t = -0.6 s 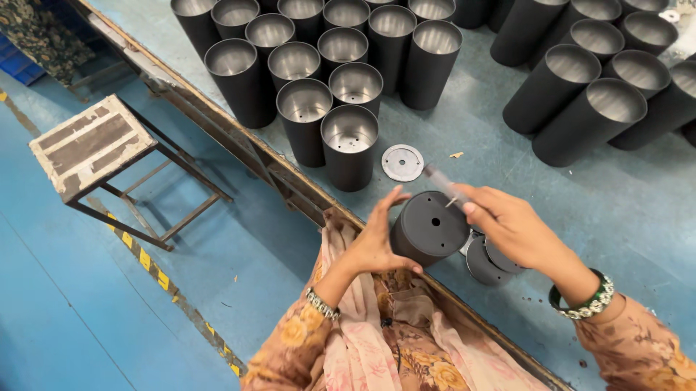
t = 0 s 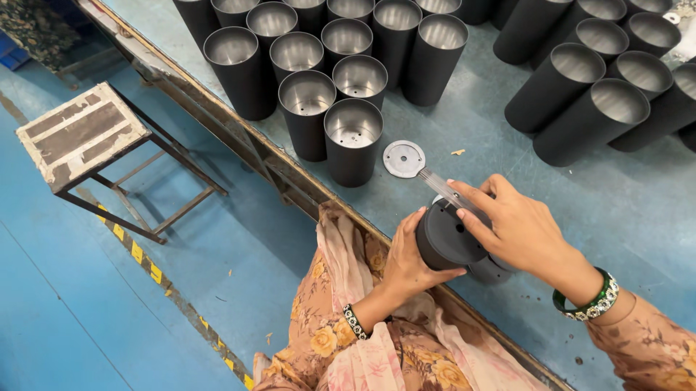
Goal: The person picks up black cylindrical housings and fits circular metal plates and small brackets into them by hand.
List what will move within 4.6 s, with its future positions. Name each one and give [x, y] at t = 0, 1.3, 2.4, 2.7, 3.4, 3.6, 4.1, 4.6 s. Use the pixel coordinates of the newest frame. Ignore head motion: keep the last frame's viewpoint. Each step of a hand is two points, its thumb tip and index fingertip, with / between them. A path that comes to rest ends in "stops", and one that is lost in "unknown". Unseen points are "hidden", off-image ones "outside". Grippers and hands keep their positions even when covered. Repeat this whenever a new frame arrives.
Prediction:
black cylindrical housing with end plate: [448, 237] [448, 241] [453, 242] [453, 248] [454, 243] [448, 243] [479, 241] [471, 261]
flat metal bracket tool: [457, 200] [446, 211] [447, 213] [446, 219] [448, 214] [451, 211] [529, 223] [502, 248]
left hand: [462, 273]/[421, 208] [468, 276]/[420, 208] [472, 273]/[437, 202] [472, 273]/[440, 205] [472, 274]/[437, 205] [456, 283]/[428, 208] [451, 259]/[426, 213] [471, 324]/[446, 242]
right hand: [462, 216]/[452, 183] [441, 226]/[448, 194] [439, 229]/[446, 200] [441, 235]/[444, 205] [440, 232]/[443, 199] [442, 224]/[447, 197] [529, 212]/[513, 208] [508, 224]/[478, 225]

